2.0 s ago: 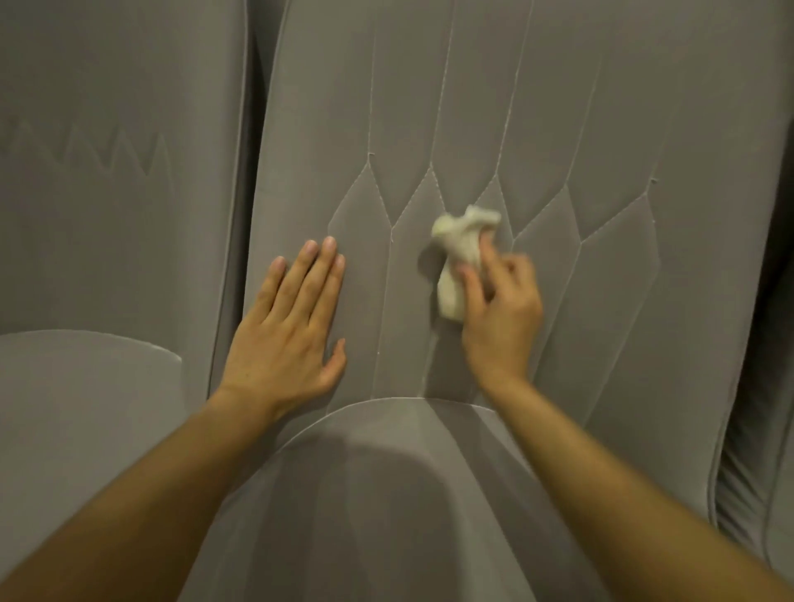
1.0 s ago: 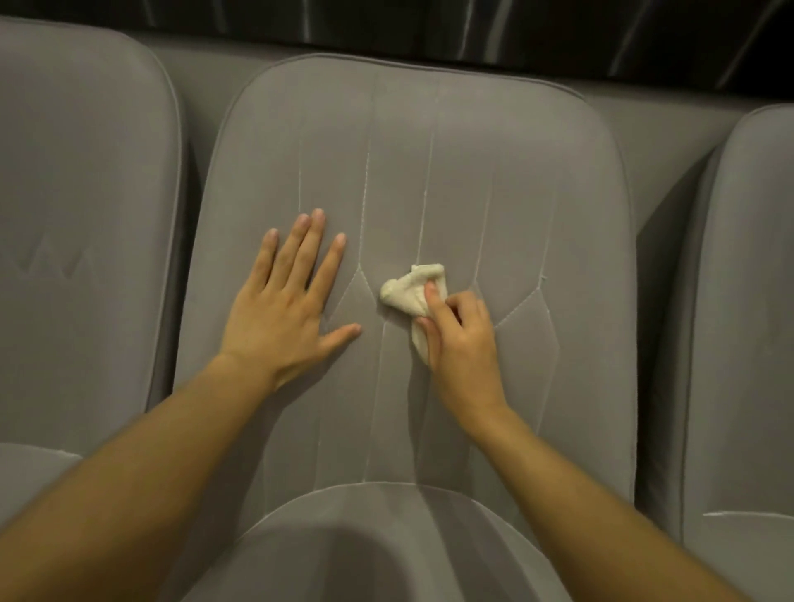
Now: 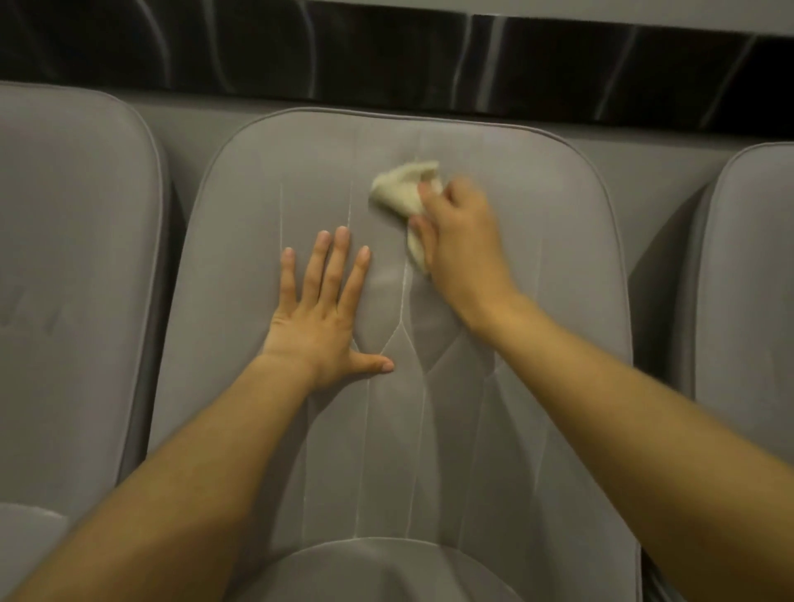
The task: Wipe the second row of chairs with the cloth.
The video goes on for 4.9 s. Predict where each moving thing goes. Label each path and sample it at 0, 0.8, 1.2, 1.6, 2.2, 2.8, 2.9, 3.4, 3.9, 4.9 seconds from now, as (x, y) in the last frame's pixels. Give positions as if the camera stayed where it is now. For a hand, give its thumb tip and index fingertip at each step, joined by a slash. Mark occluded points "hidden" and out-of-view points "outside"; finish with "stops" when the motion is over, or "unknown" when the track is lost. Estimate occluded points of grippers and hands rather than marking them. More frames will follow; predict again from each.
pale yellow cloth: (409, 196) (465, 227) (436, 331) (434, 342) (419, 395) (410, 427) (417, 401) (444, 386) (457, 399) (449, 454)
left hand: (401, 356)/(350, 232) (395, 374)/(358, 264) (390, 411)/(352, 303) (389, 415)/(350, 314) (370, 456)/(330, 360) (351, 497)/(323, 395) (351, 504)/(321, 400) (385, 488)/(355, 371) (413, 488)/(380, 354) (402, 494)/(384, 357)
right hand: (417, 206)/(423, 170) (471, 251)/(490, 216) (443, 355)/(461, 321) (438, 377)/(457, 336) (424, 425)/(438, 388) (418, 452)/(433, 410) (421, 430)/(438, 391) (453, 417)/(468, 377) (468, 424)/(484, 390) (456, 488)/(464, 447)

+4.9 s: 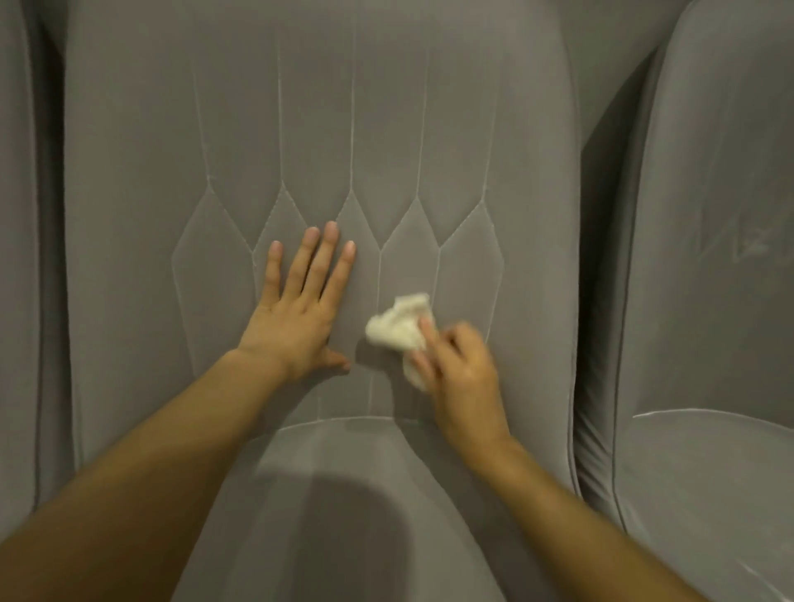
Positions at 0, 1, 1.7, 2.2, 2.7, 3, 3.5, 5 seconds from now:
pale yellow cloth: (404, 329) (463, 130) (503, 77) (497, 182) (473, 291) (446, 374) (439, 406) (489, 225)
left hand: (360, 369)/(332, 229) (444, 219)/(414, 11) (429, 267)/(395, 86) (405, 317)/(371, 157) (364, 379)/(340, 253) (353, 394)/(335, 269) (358, 396)/(337, 270) (446, 284)/(440, 140)
right hand: (411, 358)/(419, 321) (471, 151)/(486, 115) (504, 105)/(521, 69) (499, 213)/(526, 177) (481, 318)/(503, 284) (471, 404)/(475, 369) (467, 441)/(468, 404) (502, 251)/(511, 197)

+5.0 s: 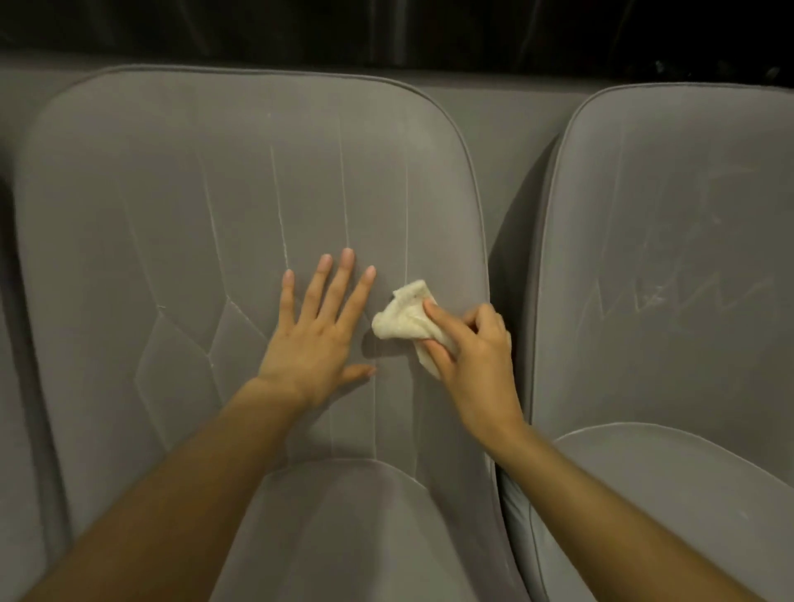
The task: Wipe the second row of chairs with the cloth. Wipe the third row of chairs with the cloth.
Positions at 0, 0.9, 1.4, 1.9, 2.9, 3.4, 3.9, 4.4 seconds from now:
pale yellow cloth: (409, 319) (768, 536) outside outside (652, 476) (641, 431) (590, 457) (672, 438)
left hand: (379, 365)/(356, 259) (558, 555)/(563, 390) outside/(689, 535) outside/(662, 516) outside/(618, 494) outside/(591, 494) outside/(588, 506) outside/(562, 552)
right hand: (422, 341)/(426, 295) outside outside outside (668, 489)/(656, 473) (654, 440)/(644, 424) (602, 460)/(583, 450) (681, 454)/(672, 434)

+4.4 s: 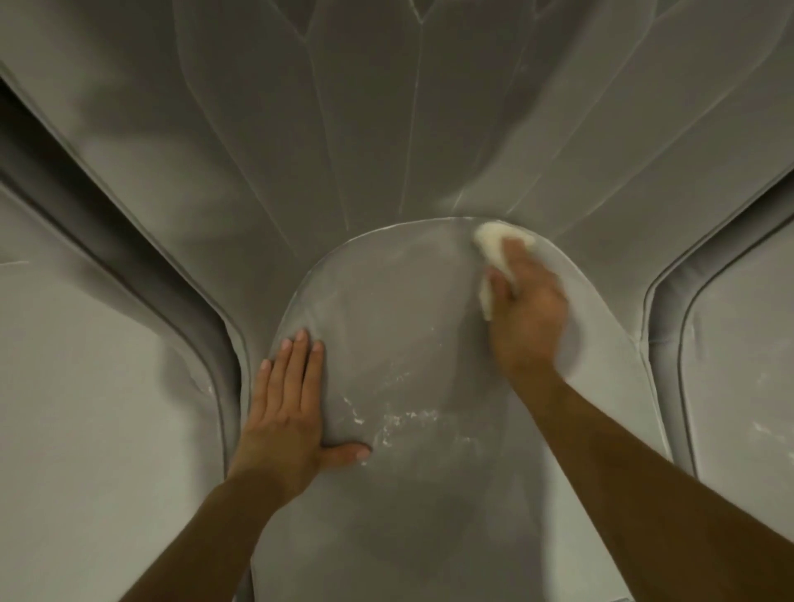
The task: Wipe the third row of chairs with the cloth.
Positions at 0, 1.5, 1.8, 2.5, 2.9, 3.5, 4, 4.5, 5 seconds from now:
pale yellow cloth: (499, 248) (348, 314) (297, 322) (363, 443) (472, 416) (641, 435) (573, 440) (411, 423) (335, 485)
left hand: (374, 438)/(309, 362) (335, 492)/(254, 390) (334, 488)/(251, 389) (366, 522)/(287, 394) (381, 537)/(310, 397) (402, 588)/(326, 449) outside/(313, 453) outside/(257, 472) outside/(247, 477)
right hand: (494, 271)/(504, 242) (369, 320)/(362, 288) (320, 330)/(302, 308) (386, 462)/(370, 435) (487, 452)/(483, 413) (644, 462)/(648, 429) (574, 464)/(591, 429) (425, 447)/(433, 408) (359, 498)/(349, 468)

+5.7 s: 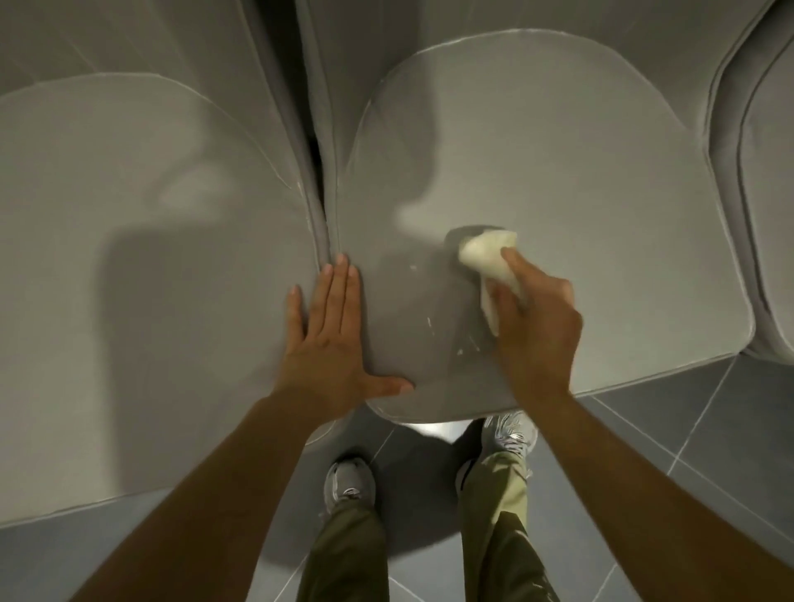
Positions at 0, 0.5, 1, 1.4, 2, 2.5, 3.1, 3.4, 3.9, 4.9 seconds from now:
pale yellow cloth: (490, 259) (453, 241) (468, 301) (393, 359) (422, 330) (572, 282) (721, 251) (548, 240) (530, 72) outside
left hand: (420, 380)/(348, 256) (401, 422)/(329, 288) (380, 463)/(320, 319) (343, 485)/(292, 346) (365, 470)/(300, 337) (434, 436)/(366, 300) (535, 374)/(454, 246) (551, 344)/(467, 226) (426, 182)/(361, 84) (391, 91)/outside
right hand: (495, 279)/(505, 250) (454, 254)/(467, 224) (473, 333)/(485, 302) (403, 384)/(411, 347) (433, 362)/(442, 327) (566, 300)/(589, 281) (721, 269)/(731, 254) (563, 259)/(569, 228) (536, 88)/(548, 58) outside

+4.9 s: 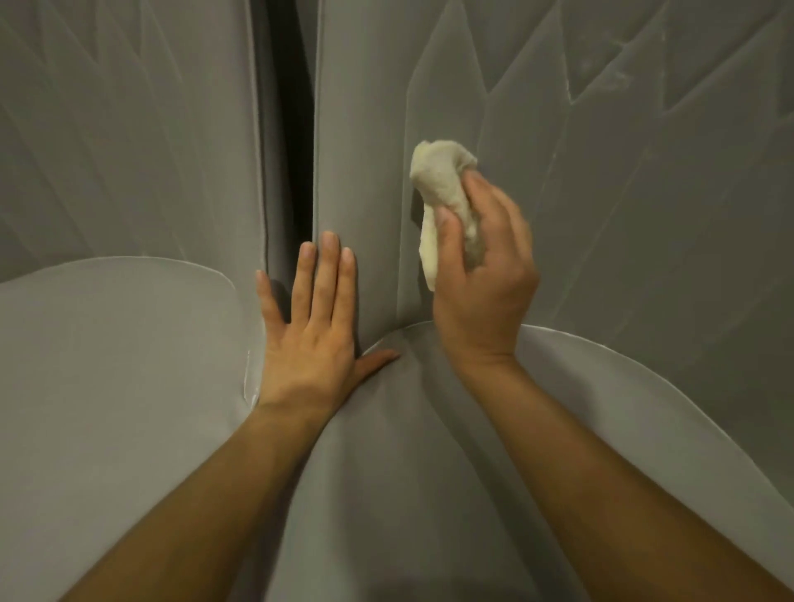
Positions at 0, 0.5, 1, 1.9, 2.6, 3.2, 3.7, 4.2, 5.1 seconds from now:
pale yellow cloth: (442, 190) (398, 276) (400, 225) outside outside outside outside outside outside
left hand: (394, 341)/(335, 238) (405, 341)/(336, 242) (401, 344)/(338, 237) (471, 127)/outside (470, 121)/outside (465, 125)/outside (465, 125)/outside (462, 130)/outside (526, 34)/outside
right hand: (452, 206)/(475, 171) (408, 292)/(415, 251) (414, 249)/(424, 202) outside outside outside outside outside outside

